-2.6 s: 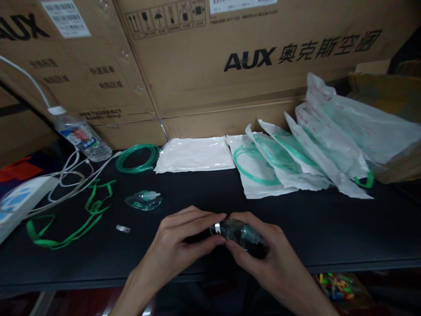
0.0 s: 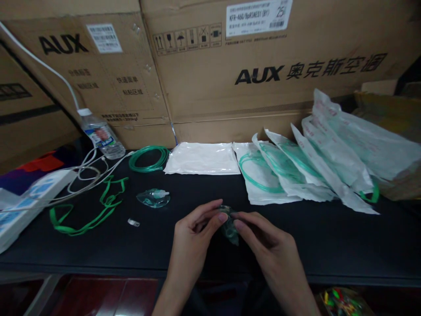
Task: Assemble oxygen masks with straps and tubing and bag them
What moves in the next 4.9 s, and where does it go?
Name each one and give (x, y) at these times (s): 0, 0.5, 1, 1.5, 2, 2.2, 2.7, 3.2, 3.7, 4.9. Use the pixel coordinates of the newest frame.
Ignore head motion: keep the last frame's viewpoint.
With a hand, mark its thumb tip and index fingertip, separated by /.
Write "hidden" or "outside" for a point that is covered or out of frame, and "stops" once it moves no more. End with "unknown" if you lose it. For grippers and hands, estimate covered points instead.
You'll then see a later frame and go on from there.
clear green oxygen mask: (229, 225) (231, 221) (231, 221) (232, 224) (233, 226) (233, 226) (234, 229) (232, 232) (235, 234) (250, 238)
small metal nose clip: (225, 209) (229, 209) (230, 210) (230, 210) (232, 213) (232, 214) (233, 220) (233, 222) (234, 227) (236, 226)
left hand: (225, 215)/(224, 205) (228, 215)/(227, 203) (230, 218)/(229, 205) (226, 214)/(228, 204) (228, 216)/(231, 207) (229, 217)/(229, 208) (229, 221)/(230, 213) (229, 220)/(230, 213) (229, 222)/(228, 218) (240, 230)/(237, 241)
right hand: (234, 223)/(229, 216) (237, 222)/(232, 217) (237, 228)/(230, 223) (234, 221)/(230, 221) (238, 226)/(231, 221) (238, 228)/(230, 222) (240, 230)/(230, 221) (239, 236)/(228, 223) (237, 233)/(229, 224) (240, 216)/(237, 224)

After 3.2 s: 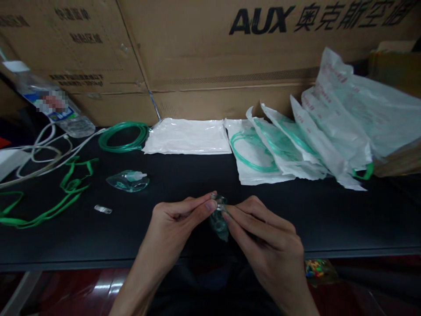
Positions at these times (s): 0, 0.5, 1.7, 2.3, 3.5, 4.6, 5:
clear green oxygen mask: (219, 218) (221, 220) (239, 223) (229, 186) (229, 200) (262, 217) (252, 214)
green elastic strap: (78, 174) (78, 174) (78, 174) (78, 174) (63, 194) (205, 193) (217, 191)
small metal nose clip: (220, 206) (220, 211) (223, 211) (215, 195) hidden hidden hidden
left hand: (216, 204)/(217, 196) (215, 206)/(215, 202) (228, 215)/(224, 227) (217, 203)/(220, 205) (72, 168)/(77, 171) (212, 219)/(213, 219) (213, 224)/(218, 222)
right hand: (226, 220)/(213, 208) (225, 219)/(214, 210) (228, 199)/(224, 208) (226, 196)/(214, 185) (220, 205)/(221, 182) (260, 206)/(238, 198) (252, 204)/(231, 197)

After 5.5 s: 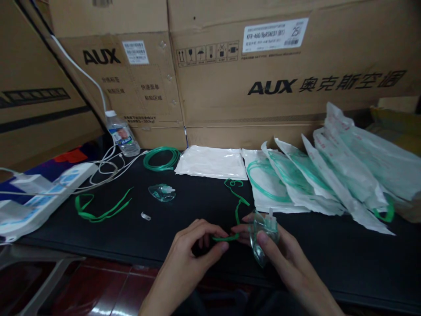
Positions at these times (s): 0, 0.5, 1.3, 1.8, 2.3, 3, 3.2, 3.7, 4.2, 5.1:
clear green oxygen mask: (264, 236) (249, 249) (257, 225) (261, 222) (258, 220) (261, 218) (262, 218) (263, 220) (261, 223) (260, 224)
green elastic strap: (237, 215) (230, 216) (207, 233) (226, 204) (223, 214) (219, 209) (220, 210) (221, 212) stops
left hand: (225, 242)/(225, 240) (217, 240)/(214, 242) (222, 195)/(229, 193) (238, 202)/(247, 200) (242, 218)/(247, 218) (242, 220)/(250, 218) (240, 219)/(248, 218) (239, 218)/(246, 218) (242, 221)/(247, 222) (245, 228)/(247, 224)
right hand: (256, 230)/(242, 223) (246, 247)/(231, 229) (252, 222)/(246, 211) (259, 217)/(247, 206) (260, 216)/(250, 202) (258, 215)/(256, 205) (258, 217)/(258, 209) (256, 218)/(262, 212) (254, 221)/(256, 216) (255, 222)/(254, 215)

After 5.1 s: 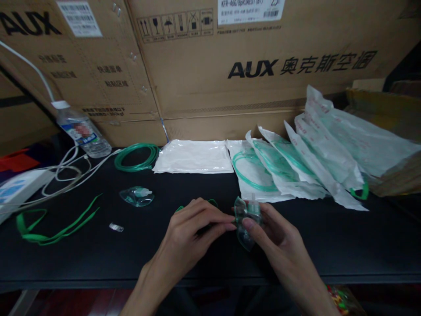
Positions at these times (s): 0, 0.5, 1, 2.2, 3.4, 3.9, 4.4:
clear green oxygen mask: (247, 221) (243, 217) (241, 220) (238, 216) (243, 224) (250, 222) (257, 217)
green elastic strap: (205, 214) (216, 224) (223, 229) (223, 227) (214, 238) (221, 229) (224, 230)
left hand: (231, 228)/(233, 224) (234, 234)/(242, 209) (230, 235)/(243, 214) (225, 229)/(233, 215) (228, 228)/(226, 222) (230, 218)/(238, 208) (236, 212)/(240, 211)
right hand: (241, 220)/(239, 211) (238, 223)/(239, 201) (241, 229)/(235, 228) (259, 217)/(249, 200) (243, 223)/(237, 212) (255, 216)/(246, 204) (262, 212)/(253, 205)

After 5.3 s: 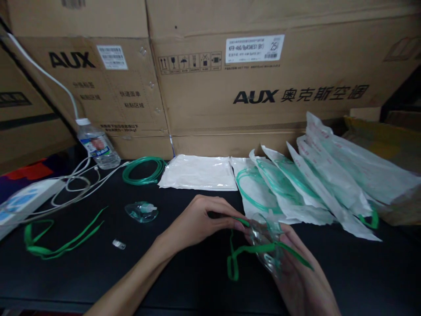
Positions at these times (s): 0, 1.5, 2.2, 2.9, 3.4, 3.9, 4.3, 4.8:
clear green oxygen mask: (267, 244) (264, 234) (251, 239) (242, 246) (238, 241) (231, 232) (226, 227) (234, 239)
green elastic strap: (236, 254) (233, 290) (215, 279) (213, 275) (203, 268) (222, 236) (241, 226) (203, 256)
left hand: (244, 227)/(251, 224) (238, 217)/(240, 219) (239, 222)/(243, 219) (236, 228)/(241, 225) (255, 256)/(250, 226) (243, 242)/(246, 228) (238, 234)/(242, 224) (239, 221)/(242, 218)
right hand: (280, 237)/(265, 225) (272, 243)/(267, 220) (255, 253)/(256, 228) (246, 232)/(243, 230) (249, 234)/(243, 235) (260, 241)/(256, 240) (275, 246)/(275, 246) (248, 254)/(253, 217)

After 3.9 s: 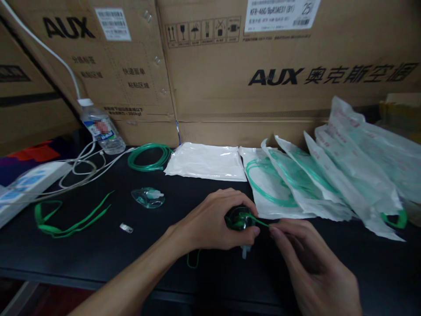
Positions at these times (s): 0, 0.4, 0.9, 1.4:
clear green oxygen mask: (241, 223) (237, 217) (246, 230) (268, 230)
green elastic strap: (232, 226) (252, 217) (212, 245) (221, 257)
left hand: (255, 234)/(258, 220) (250, 225)/(255, 215) (252, 211)/(254, 209) (249, 201)/(252, 197)
right hand: (273, 234)/(269, 232) (291, 240)/(289, 240) (260, 245)/(266, 209) (266, 242)/(270, 217)

